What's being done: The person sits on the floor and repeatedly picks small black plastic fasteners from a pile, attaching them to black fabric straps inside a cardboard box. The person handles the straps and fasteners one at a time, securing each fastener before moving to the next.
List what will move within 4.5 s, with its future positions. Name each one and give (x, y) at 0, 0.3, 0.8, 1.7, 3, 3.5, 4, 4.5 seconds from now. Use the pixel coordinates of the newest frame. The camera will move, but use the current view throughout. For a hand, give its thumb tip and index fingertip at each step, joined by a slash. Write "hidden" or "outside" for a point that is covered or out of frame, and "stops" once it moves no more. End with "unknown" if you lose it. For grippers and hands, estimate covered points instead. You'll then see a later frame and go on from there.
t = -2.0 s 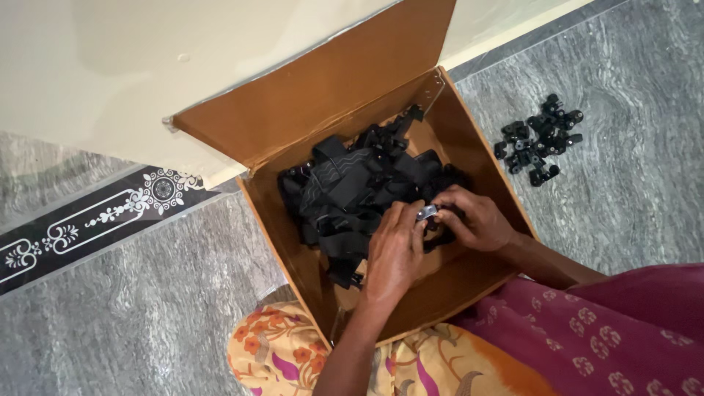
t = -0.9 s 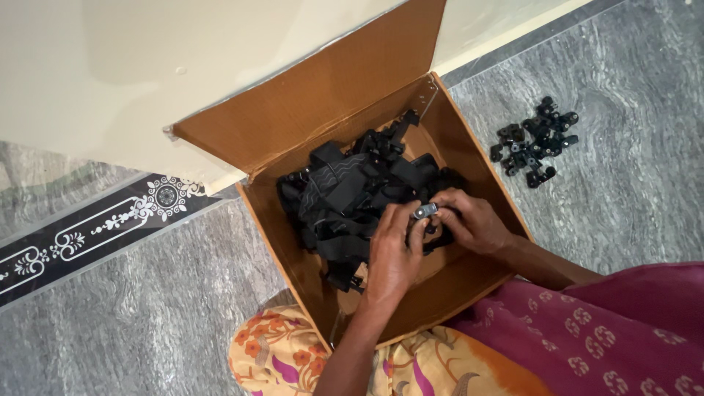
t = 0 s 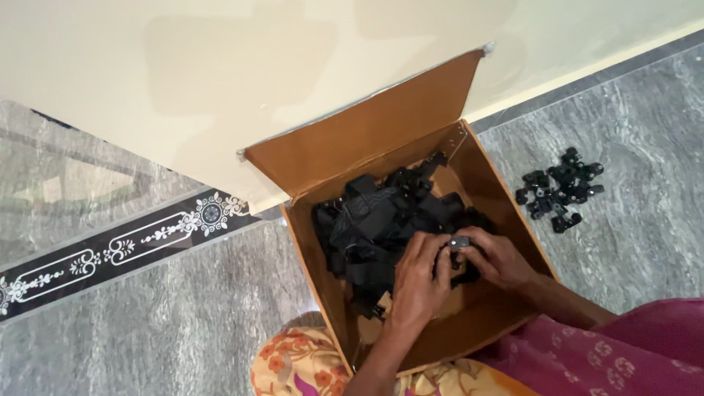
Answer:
black plastic fastener with metal nut: (460, 242) (460, 241) (438, 239) (392, 235) (416, 233) (417, 233) (414, 226) (413, 229)
left hand: (446, 250)/(447, 237) (453, 255)/(452, 233) (405, 229)/(411, 224) (406, 239)/(402, 225) (408, 241)/(408, 227) (397, 230)/(389, 228) (396, 234)/(394, 215) (400, 233)/(399, 216)
right hand: (462, 250)/(456, 238) (466, 250)/(459, 248) (490, 347)/(470, 328) (462, 314)/(459, 305) (431, 239)/(420, 220) (431, 251)/(423, 238) (433, 232)/(421, 242) (433, 230)/(420, 251)

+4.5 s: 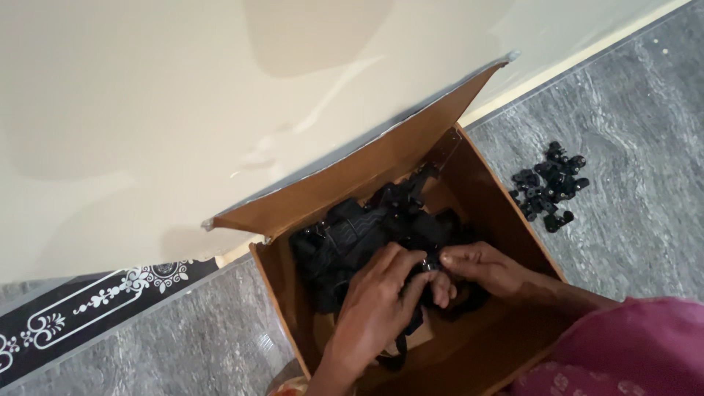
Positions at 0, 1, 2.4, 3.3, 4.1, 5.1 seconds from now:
left hand: (425, 276)/(422, 257) (425, 281)/(420, 262) (426, 298)/(414, 289) (419, 280)/(400, 255) (415, 283)/(413, 252) (417, 282)/(405, 273)
right hand: (446, 257)/(433, 279) (442, 267)/(432, 251) (449, 253)/(434, 239) (447, 257)/(431, 243) (448, 259)/(431, 244) (445, 264)/(430, 250)

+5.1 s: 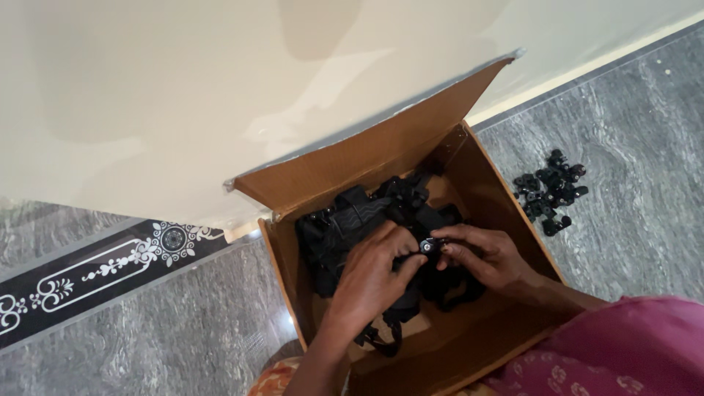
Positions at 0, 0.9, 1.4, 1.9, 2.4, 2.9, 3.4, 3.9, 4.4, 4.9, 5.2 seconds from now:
left hand: (423, 259)/(412, 250) (421, 255)/(406, 256) (416, 258)/(406, 233) (419, 262)/(415, 233) (419, 263)/(420, 231) (419, 262)/(424, 240) (421, 263)/(419, 234) (420, 263)/(420, 237) (421, 263)/(419, 242) (419, 261)/(417, 241) (421, 263)/(418, 235)

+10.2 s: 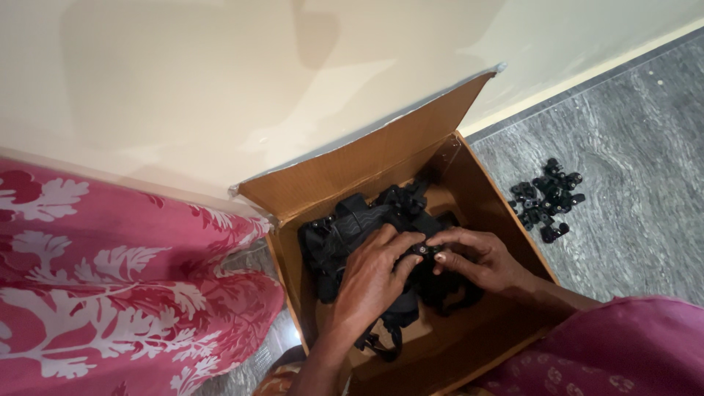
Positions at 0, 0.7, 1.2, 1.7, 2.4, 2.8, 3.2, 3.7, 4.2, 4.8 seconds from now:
black plastic fastener with metal nut: (425, 250) (425, 249) (447, 232) hidden hidden hidden hidden hidden hidden hidden
black plastic fastener with metal nut: hidden hidden hidden hidden hidden (549, 158) (473, 211) (441, 251) (436, 243) (438, 245)
left hand: (418, 261)/(419, 238) (425, 257)/(411, 249) (436, 248)/(423, 252) (541, 188)/(541, 181) (531, 180)/(530, 178) (542, 140)/(545, 133) (475, 232)/(468, 191) (441, 262)/(439, 244) (428, 251)/(424, 246) (429, 253)/(425, 245)
right hand: (443, 259)/(430, 245) (441, 254)/(429, 243) (459, 228)/(451, 222) (547, 179)/(545, 171) (542, 189)/(538, 178) (562, 160)/(556, 152) (487, 210)/(478, 201) (452, 241)/(442, 240) (451, 250)/(433, 235) (444, 254)/(436, 234)

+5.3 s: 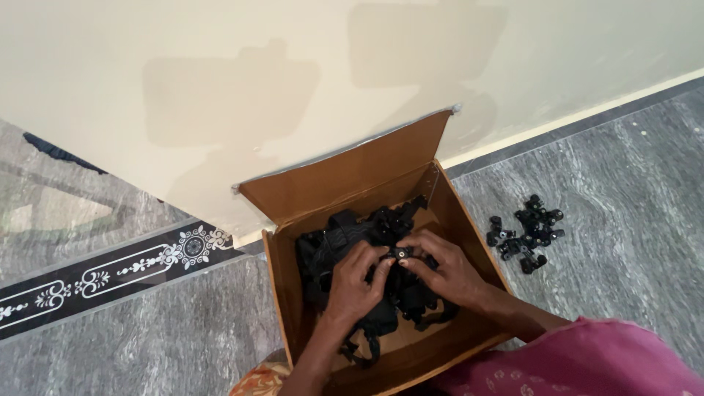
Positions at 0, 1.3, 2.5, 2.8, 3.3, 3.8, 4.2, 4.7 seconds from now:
black plastic fastener with metal nut: (399, 253) (400, 264) (401, 261) (401, 261) (401, 267) stops
left hand: (389, 259)/(386, 254) (388, 264)/(390, 252) (388, 268)/(386, 258) (387, 267)/(386, 260) (389, 269)/(391, 254) (400, 283)/(390, 246) stops
right hand: (405, 264)/(401, 244) (408, 278)/(406, 256) (412, 273)/(406, 252) (410, 276)/(406, 251) (405, 281)/(401, 253) (408, 285)/(407, 256) stops

